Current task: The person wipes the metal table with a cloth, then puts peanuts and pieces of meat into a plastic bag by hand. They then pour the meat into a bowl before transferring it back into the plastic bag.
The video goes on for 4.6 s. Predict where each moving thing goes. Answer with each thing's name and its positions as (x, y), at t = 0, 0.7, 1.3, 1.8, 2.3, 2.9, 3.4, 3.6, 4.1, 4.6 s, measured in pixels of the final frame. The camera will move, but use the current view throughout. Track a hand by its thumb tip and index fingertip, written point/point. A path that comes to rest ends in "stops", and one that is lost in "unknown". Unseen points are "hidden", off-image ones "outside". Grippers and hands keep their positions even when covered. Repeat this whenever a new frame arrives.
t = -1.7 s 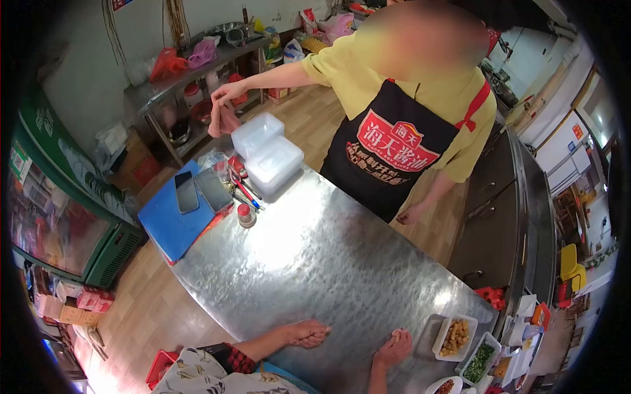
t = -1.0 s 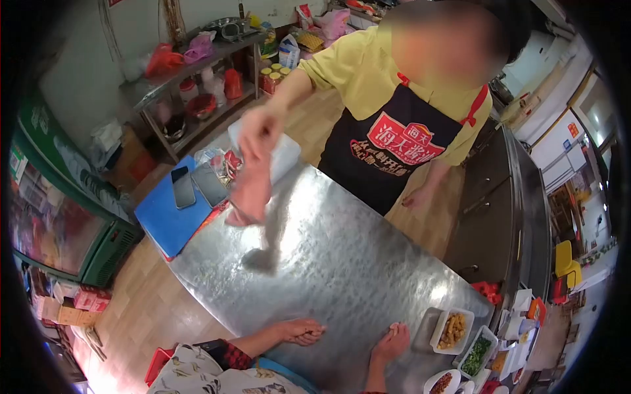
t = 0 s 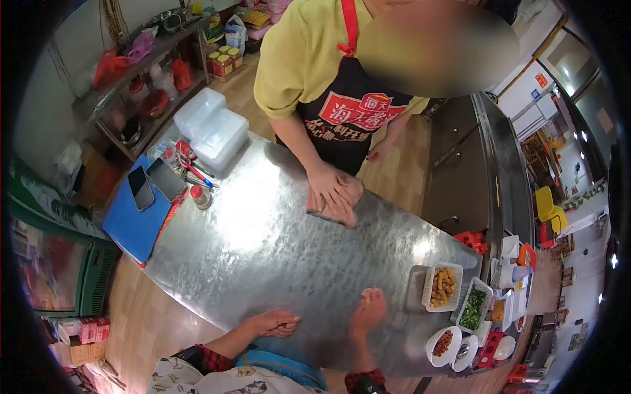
small orange-pink cloth: (369, 295) (371, 276) (369, 347) (401, 368) (370, 360) (392, 374) (383, 354) (408, 350) (318, 356) (366, 358)
left hand: (298, 317)/(284, 326) (285, 323)/(276, 337) (283, 359)/(282, 366) (298, 357)/(295, 366) (352, 360)/(340, 370) (363, 357)/(354, 367) (345, 350)/(338, 361) (335, 353)/(327, 364) (305, 362)/(311, 367) (322, 364)/(326, 372)
right hand: (369, 297)/(371, 294) (367, 283)/(366, 274) (364, 347)/(365, 345) (397, 374)/(401, 366) (368, 363)/(372, 356) (400, 368)/(393, 364) (374, 363)/(385, 352) (398, 356)/(411, 347) (318, 366)/(313, 356) (367, 366)/(363, 358)

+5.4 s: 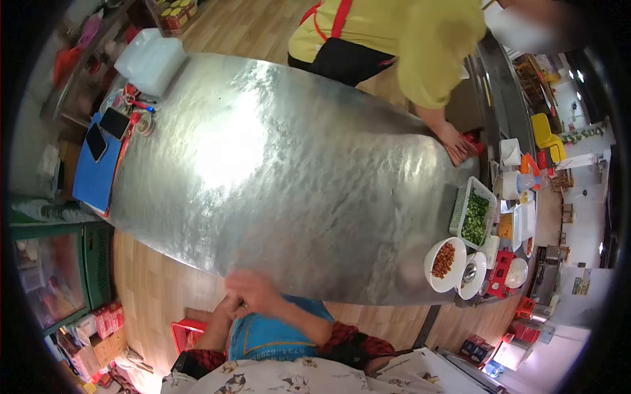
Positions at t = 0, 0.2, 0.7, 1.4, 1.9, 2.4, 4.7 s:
small orange-pink cloth: (239, 283) (269, 292) (407, 263) (307, 234) (307, 173) (325, 271) hidden
left hand: (248, 287)/(258, 290) (253, 287)/(263, 293) (286, 287)/(274, 301) (286, 275)/(278, 293) (248, 279)/(242, 295) (253, 251)/(240, 268) unknown
right hand: (243, 298)/(229, 290) (274, 300)/(264, 296) (402, 269)/(411, 257) (312, 248)/(305, 227) (303, 180)/(300, 167) (320, 283)/(315, 267) unknown

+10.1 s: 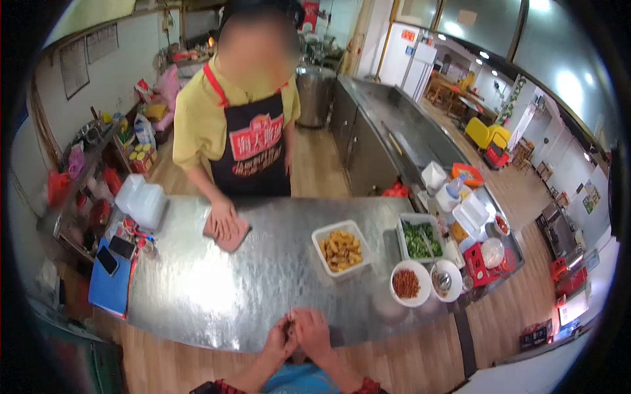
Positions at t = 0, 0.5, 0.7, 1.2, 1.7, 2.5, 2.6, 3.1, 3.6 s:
small orange-pink cloth: (299, 318) (306, 322) (307, 324) (324, 316) (335, 307) (354, 333) (360, 340) (364, 355) (356, 354)
left hand: (285, 314)/(294, 314) (293, 308)/(313, 305) (300, 304)/(324, 299) (317, 296)/(337, 291) (325, 304)/(340, 304) (262, 292)/(256, 307) (254, 297)/(249, 313) (273, 324)/(268, 340) (263, 324)/(258, 339)
right hand: (298, 322)/(295, 312) (309, 326)/(304, 316) (311, 329)/(307, 319) (325, 321)/(323, 309) (338, 315)/(337, 304) (354, 333)/(352, 328) (359, 341)/(358, 336) (364, 356)/(364, 353) (355, 355)/(357, 350)

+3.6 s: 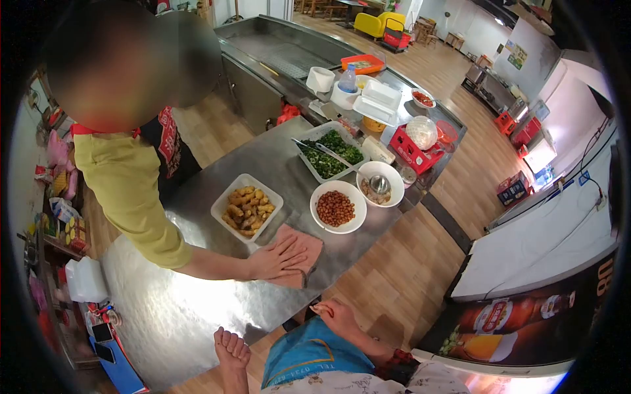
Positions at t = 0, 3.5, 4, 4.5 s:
small orange-pink cloth: (321, 310) hidden hidden (374, 279)

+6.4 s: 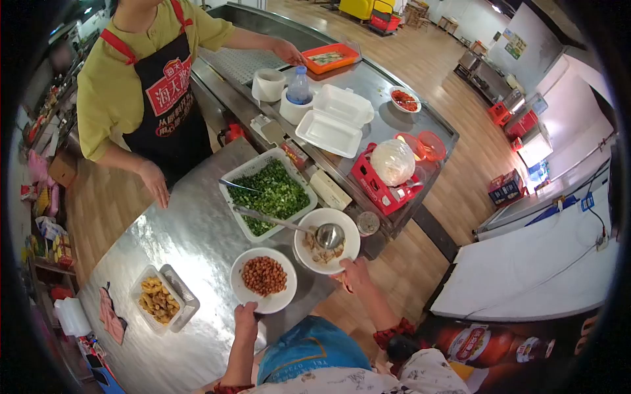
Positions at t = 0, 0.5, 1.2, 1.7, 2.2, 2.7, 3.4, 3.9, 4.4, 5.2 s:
small orange-pink cloth: (344, 279) (328, 293) (294, 259) (300, 262) stops
white bowl of peanuts: (263, 279) (199, 304) stops
white bowl with meat scraps: (326, 241) (284, 291) (257, 297) (257, 297) (257, 297) (257, 297) (257, 297) (257, 297) (263, 296) hidden
metal ladle: (329, 236) (281, 284) (253, 292) (253, 292) (253, 292) (253, 292) (253, 292) (253, 292) (257, 292) hidden
left hand: (253, 303)/(255, 301) (201, 329)/(209, 324) (219, 339)/(237, 343) (231, 340)/(242, 344) (302, 348)/(302, 350) (301, 291)/(299, 290) (316, 311)/(313, 309) (283, 353)/(283, 350) (264, 327)/(264, 319) unknown
right hand: (340, 263)/(337, 262) (309, 289)/(310, 291) (296, 266)/(299, 260) (335, 298)/(333, 302) (331, 315)/(330, 314) (329, 342)/(329, 342) (362, 319)/(361, 320) (352, 283)/(354, 283) (305, 271)/(306, 265) unknown

